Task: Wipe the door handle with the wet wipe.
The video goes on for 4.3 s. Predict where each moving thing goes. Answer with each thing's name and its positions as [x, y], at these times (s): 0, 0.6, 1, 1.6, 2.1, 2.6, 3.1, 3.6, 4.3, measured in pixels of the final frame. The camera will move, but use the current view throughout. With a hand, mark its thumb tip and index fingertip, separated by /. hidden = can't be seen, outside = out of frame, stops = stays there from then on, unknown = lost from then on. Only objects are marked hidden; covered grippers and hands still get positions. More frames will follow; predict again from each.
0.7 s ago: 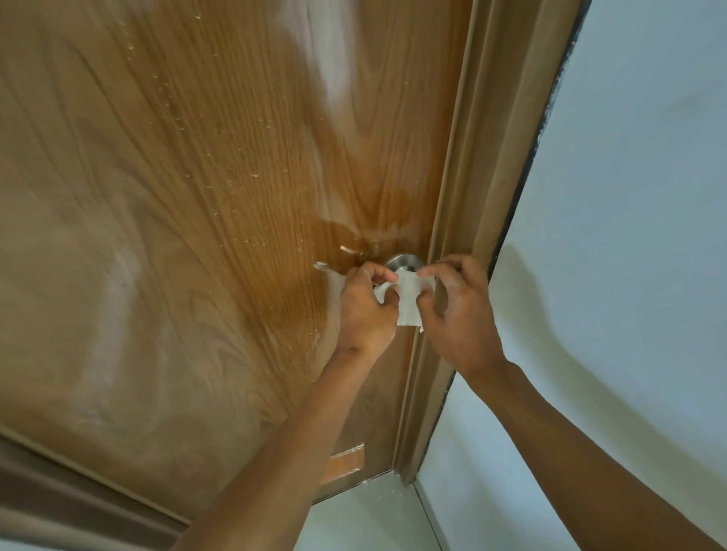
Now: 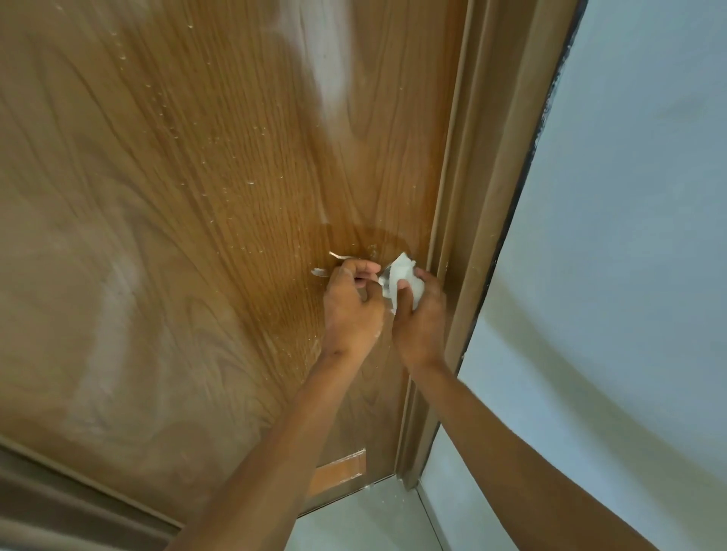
white wet wipe: [402, 281] [397, 297] [409, 292] [399, 296] [408, 309] [400, 286] [441, 296] [417, 318] [401, 283]
left hand: [374, 274]/[378, 264] [371, 278]/[377, 265] [397, 273]/[403, 247] [368, 250]/[386, 222] [377, 249]/[385, 226] stops
right hand: [403, 277]/[416, 264] [388, 299]/[391, 273] [418, 271]/[415, 274] [385, 305]/[403, 272] [398, 274]/[391, 293] [383, 290]/[420, 267] [445, 292]/[446, 269] [443, 277]/[418, 271] [391, 318]/[386, 284]

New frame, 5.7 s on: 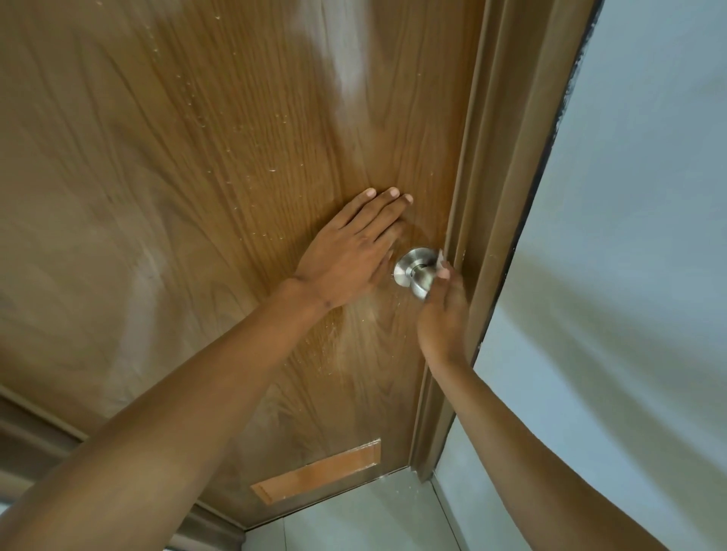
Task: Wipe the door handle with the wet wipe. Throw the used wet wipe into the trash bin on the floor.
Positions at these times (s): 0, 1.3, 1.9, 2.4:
white wet wipe: [441, 264] [190, 481] outside outside
left hand: [392, 244]/[399, 213] [181, 466]/[185, 458] outside outside
right hand: [442, 268]/[433, 253] [191, 485]/[191, 456] outside outside

